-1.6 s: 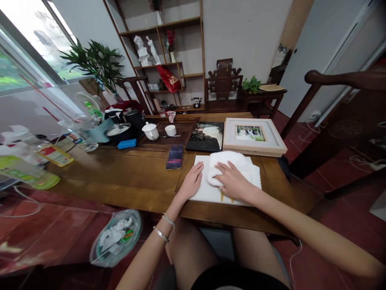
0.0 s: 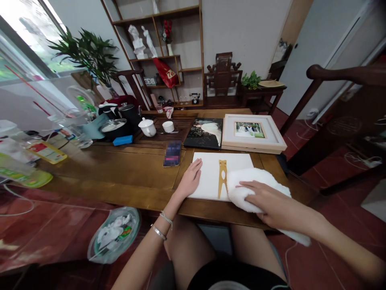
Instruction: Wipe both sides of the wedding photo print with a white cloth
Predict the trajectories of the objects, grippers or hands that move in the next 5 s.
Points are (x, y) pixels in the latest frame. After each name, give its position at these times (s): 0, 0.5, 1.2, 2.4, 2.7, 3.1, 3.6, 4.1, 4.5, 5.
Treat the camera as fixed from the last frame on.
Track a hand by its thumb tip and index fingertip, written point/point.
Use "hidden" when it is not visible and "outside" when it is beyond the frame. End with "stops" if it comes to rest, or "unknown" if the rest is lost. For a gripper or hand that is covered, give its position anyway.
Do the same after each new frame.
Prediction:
white cloth: (259, 193) (252, 180) (228, 181) (233, 164) (231, 190) (231, 165) (231, 194) (224, 169) (225, 183) (225, 186)
right hand: (260, 209)/(245, 205) (255, 202)/(240, 196) (225, 196)/(216, 188) (222, 174)/(216, 167) (221, 212)/(211, 205) (221, 178)/(213, 172) (221, 219)/(213, 209) (215, 186)/(208, 179) (222, 195)/(215, 191) (208, 208)/(203, 200)

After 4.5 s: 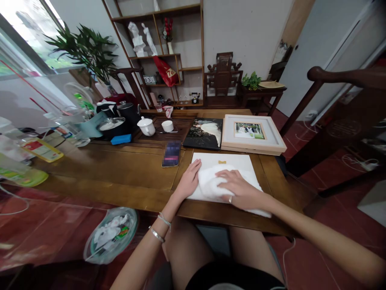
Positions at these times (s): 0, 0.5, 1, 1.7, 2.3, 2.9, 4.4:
white cloth: (224, 184) (224, 188) (220, 166) (251, 169) (245, 169) (257, 189) (250, 183)
right hand: (221, 196)/(214, 192) (207, 209)/(203, 201) (209, 160)/(205, 161) (240, 163)/(234, 157) (233, 165)/(227, 160) (253, 202)/(245, 198) (231, 185)/(229, 181)

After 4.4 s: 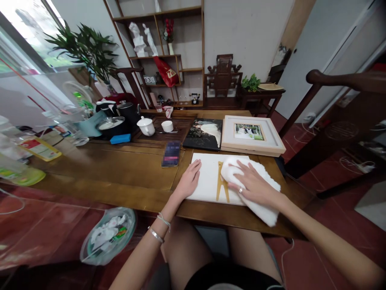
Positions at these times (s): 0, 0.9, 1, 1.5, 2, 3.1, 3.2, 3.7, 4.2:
white cloth: (249, 184) (233, 171) (231, 167) (231, 187) (229, 181) (245, 188) (245, 176) (260, 207) (237, 169)
right hand: (230, 185)/(229, 181) (221, 176)/(218, 173) (219, 173)/(215, 169) (226, 204)/(216, 199) (223, 195)/(216, 193) (238, 193)/(234, 191) (235, 178)/(232, 173) (264, 225)/(246, 221) (225, 176)/(218, 170)

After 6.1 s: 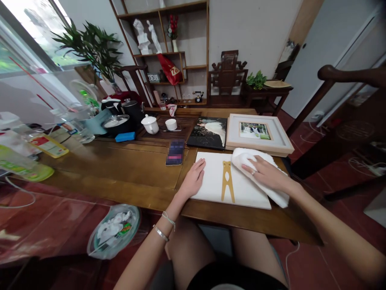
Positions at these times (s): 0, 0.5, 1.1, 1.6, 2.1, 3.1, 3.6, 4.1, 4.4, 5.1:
white cloth: (258, 172) (237, 166) (261, 178) (257, 172) (265, 194) (238, 172) (237, 178) (233, 196) (235, 171) (225, 163)
right hand: (242, 168)/(235, 165) (221, 161)/(218, 158) (256, 195)/(247, 191) (246, 180)/(239, 174) (255, 198)/(243, 190) (223, 176)/(217, 168) (227, 187)/(217, 180) (220, 222)/(210, 212) (225, 184)/(214, 175) (218, 171)/(210, 166)

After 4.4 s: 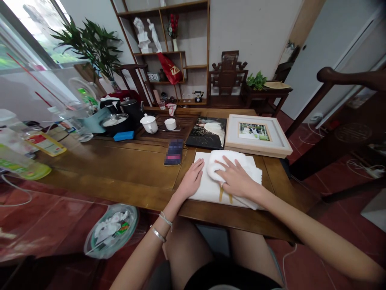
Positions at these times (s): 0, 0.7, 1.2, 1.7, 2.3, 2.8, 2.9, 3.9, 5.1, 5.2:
white cloth: (233, 172) (224, 163) (225, 157) (214, 158) (269, 203) (251, 175) (249, 183) (231, 177) (240, 204) (240, 193)
right hand: (224, 185)/(213, 176) (217, 171)/(209, 166) (216, 160)/(213, 161) (204, 155)/(203, 156) (262, 210)/(255, 210) (239, 185)/(233, 182) (243, 198)/(231, 194) (222, 193)/(214, 186) (222, 224)/(216, 211) (225, 214)/(217, 204)

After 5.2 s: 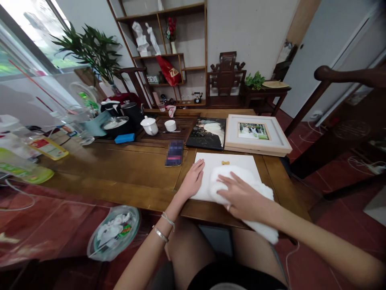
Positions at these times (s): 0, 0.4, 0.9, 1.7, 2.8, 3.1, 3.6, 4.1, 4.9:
white cloth: (240, 192) (227, 180) (243, 172) (241, 172) (254, 168) (267, 206) (243, 172) (243, 188) (241, 179)
right hand: (226, 213)/(218, 203) (210, 199)/(205, 189) (234, 179)/(225, 173) (231, 179)/(222, 173) (248, 175)/(243, 173) (273, 220)/(259, 219) (232, 169)/(227, 168) (235, 196)/(225, 193) (229, 183)/(222, 180)

